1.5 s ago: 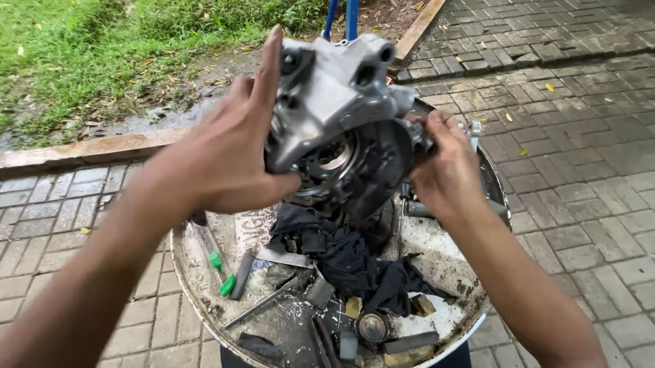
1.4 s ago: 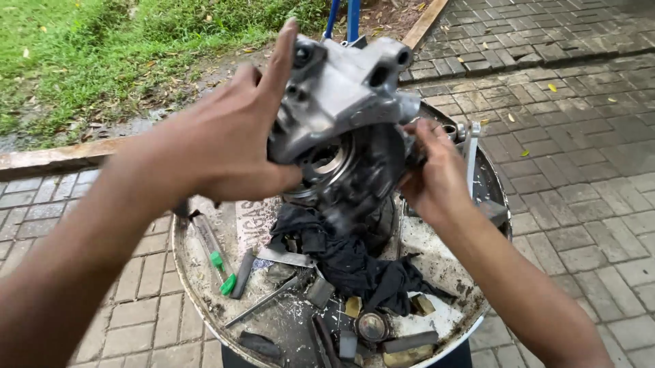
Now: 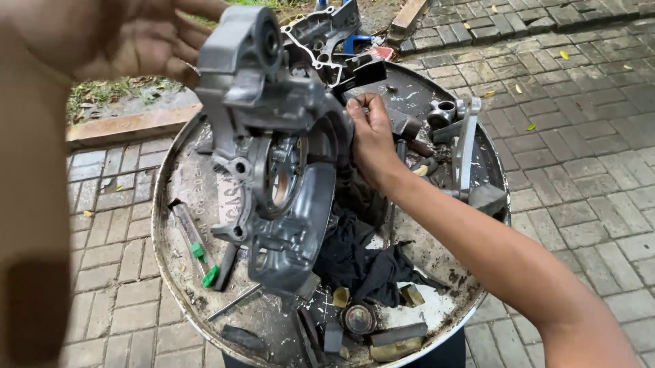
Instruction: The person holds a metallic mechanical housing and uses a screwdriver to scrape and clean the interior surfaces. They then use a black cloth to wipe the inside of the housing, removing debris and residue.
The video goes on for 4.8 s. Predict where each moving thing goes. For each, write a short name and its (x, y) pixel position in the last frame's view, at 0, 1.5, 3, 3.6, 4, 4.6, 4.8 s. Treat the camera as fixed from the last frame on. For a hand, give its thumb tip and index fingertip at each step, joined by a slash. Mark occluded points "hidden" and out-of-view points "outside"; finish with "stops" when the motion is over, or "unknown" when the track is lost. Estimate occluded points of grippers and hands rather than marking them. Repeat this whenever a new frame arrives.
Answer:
silver metal engine housing: (276, 153) (268, 162) (271, 154) (269, 161) (266, 163) (263, 163) (260, 165)
black-handled screwdriver: hidden hidden (393, 179) (430, 176) (420, 194) (409, 196) (409, 191)
left hand: outside/(218, 19) (212, 133)/(216, 118) (230, 114)/(231, 119) (229, 119)/(231, 128) (226, 131)/(222, 134) (226, 137)/(212, 131) (222, 142)/(205, 134)
right hand: (351, 100)/(364, 97) (363, 178)/(365, 173) (414, 198)/(395, 165) (370, 195)/(383, 184) (363, 210)/(378, 204) (353, 217)/(365, 211) (352, 215)/(366, 208)

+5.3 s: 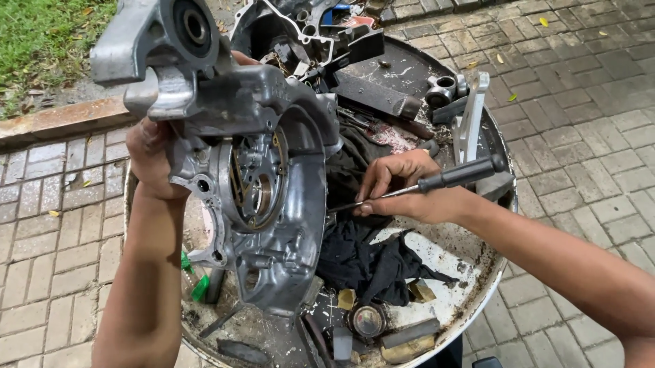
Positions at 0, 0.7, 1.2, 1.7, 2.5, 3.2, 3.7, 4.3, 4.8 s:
black-handled screwdriver: (420, 186) (419, 187) (423, 190) (425, 202) (414, 180) (415, 193) (419, 237) (413, 251) (410, 256)
left hand: (199, 139)/(170, 123) (197, 146)/(183, 121) (180, 141)/(183, 116) (165, 138)/(178, 110) (154, 123)/(169, 86) (152, 120)/(174, 85) (156, 123)/(178, 90) stops
right hand: (355, 212)/(371, 204) (356, 208)/(376, 202) (360, 209)/(384, 207) (362, 213)/(385, 216) (355, 205)/(376, 195) (356, 219)/(373, 212) (361, 228)/(377, 234) stops

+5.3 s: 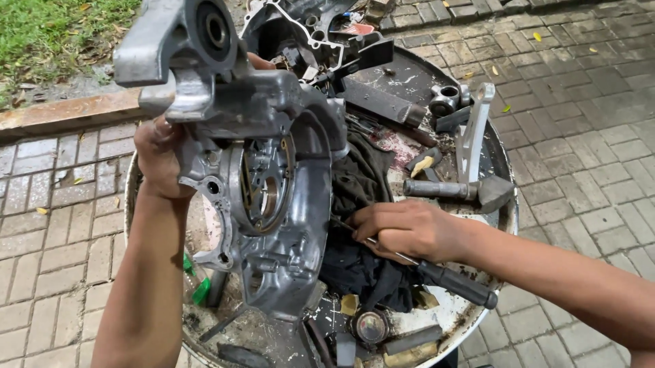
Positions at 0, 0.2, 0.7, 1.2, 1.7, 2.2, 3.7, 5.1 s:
black-handled screwdriver: (418, 265) (424, 250) (424, 199) (433, 184) (429, 188) (426, 185) (488, 208) (431, 211)
left hand: (155, 121)/(186, 93) (154, 115)/(186, 87) (152, 116)/(187, 90) (147, 119)/(186, 94) (148, 119)/(188, 96) (146, 121)/(189, 98) (147, 115)/(200, 102) (157, 111)/(200, 104)
right hand: (365, 240)/(382, 247) (369, 235)/(387, 239) (361, 221)/(384, 214) (370, 210)/(390, 199) (363, 214)/(384, 204) (367, 211)/(386, 202) (416, 225)/(432, 225) (363, 218)/(385, 219)

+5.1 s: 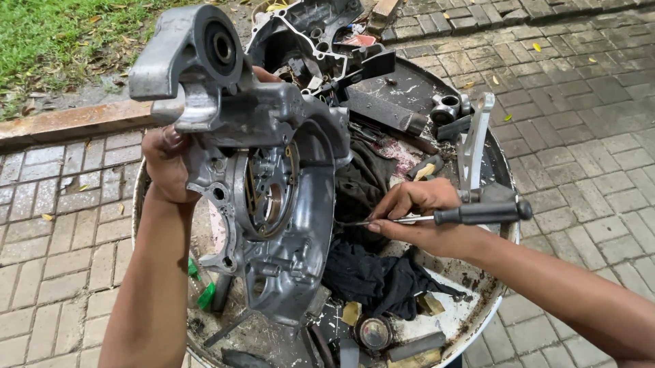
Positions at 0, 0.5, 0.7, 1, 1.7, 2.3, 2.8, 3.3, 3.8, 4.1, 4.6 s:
black-handled screwdriver: (434, 218) (428, 237) (424, 229) (421, 196) (422, 195) (441, 204) (444, 253) (438, 225) (430, 220) (430, 208) (430, 191)
left hand: (168, 120)/(209, 113) (169, 121)/(207, 116) (171, 119)/(207, 115) (174, 120)/(207, 117) (177, 121)/(205, 121) (182, 118)/(205, 121) (188, 114)/(207, 121) (192, 115)/(209, 124) (194, 116)/(207, 128) (196, 117)/(207, 131) (198, 118)/(205, 135)
right hand: (367, 225)/(389, 225) (366, 230)/(382, 236) (366, 225)/(383, 229) (364, 217)/(381, 211) (366, 212)/(382, 208) (382, 236)/(398, 225) (387, 273)/(394, 271) (378, 229)/(390, 229) (368, 227)/(382, 227) (368, 223)/(383, 219) (373, 215)/(387, 210)

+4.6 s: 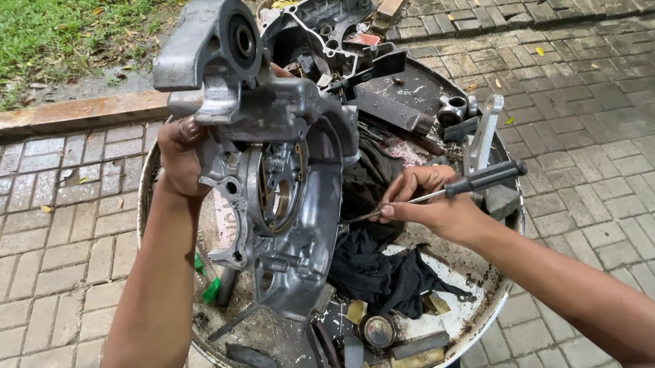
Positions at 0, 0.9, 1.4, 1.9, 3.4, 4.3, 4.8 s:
black-handled screwdriver: (440, 192) (455, 201) (436, 199) (436, 201) (433, 201) (432, 206) (433, 182)
left hand: (210, 113)/(216, 130) (213, 105)/(219, 124) (213, 106)/(220, 125) (213, 108)/(223, 128) (214, 110)/(230, 131) (210, 112)/(221, 127) (202, 97)/(214, 103)
right hand: (382, 214)/(397, 210) (393, 230)/(408, 224) (372, 218)/(389, 212) (374, 216)/(391, 216) (369, 210)/(387, 213) (371, 220)/(387, 217) (385, 199)/(400, 198)

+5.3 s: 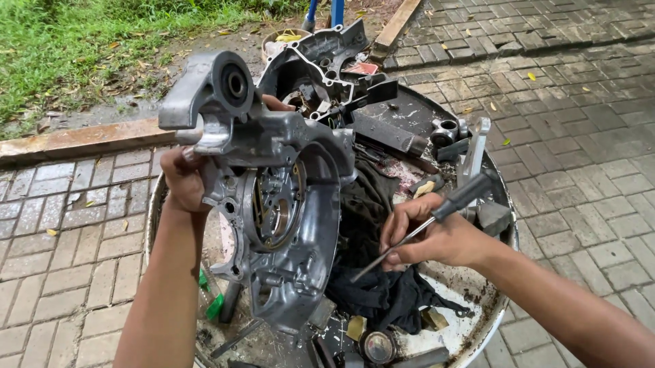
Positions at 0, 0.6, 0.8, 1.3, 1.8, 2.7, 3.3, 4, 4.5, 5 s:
silver metal engine housing: (263, 192) (271, 193) (273, 192) (272, 198) (262, 192) (270, 227) (313, 170) (319, 152) (321, 150) (321, 148)
black-handled screwdriver: (428, 223) (405, 203) (421, 179) (394, 185) (428, 213) (439, 192) (434, 184) (428, 181) stops
left hand: (227, 199)/(235, 192) (223, 214)/(235, 198) (220, 219)/(232, 199) (181, 175)/(205, 144) (161, 133)/(204, 91) (163, 205)/(244, 129) (301, 77)/(338, 54) (304, 43)/(338, 71) (342, 97)/(325, 67) (314, 159)/(302, 81)
right hand: (387, 262)/(395, 250) (382, 240)/(391, 240) (383, 216)/(395, 218) (368, 219)/(370, 220) (377, 226)/(385, 224) (400, 180)/(396, 172) (381, 191)/(402, 163) (384, 183)/(407, 166) (383, 182)/(407, 167) (381, 185)/(408, 172)

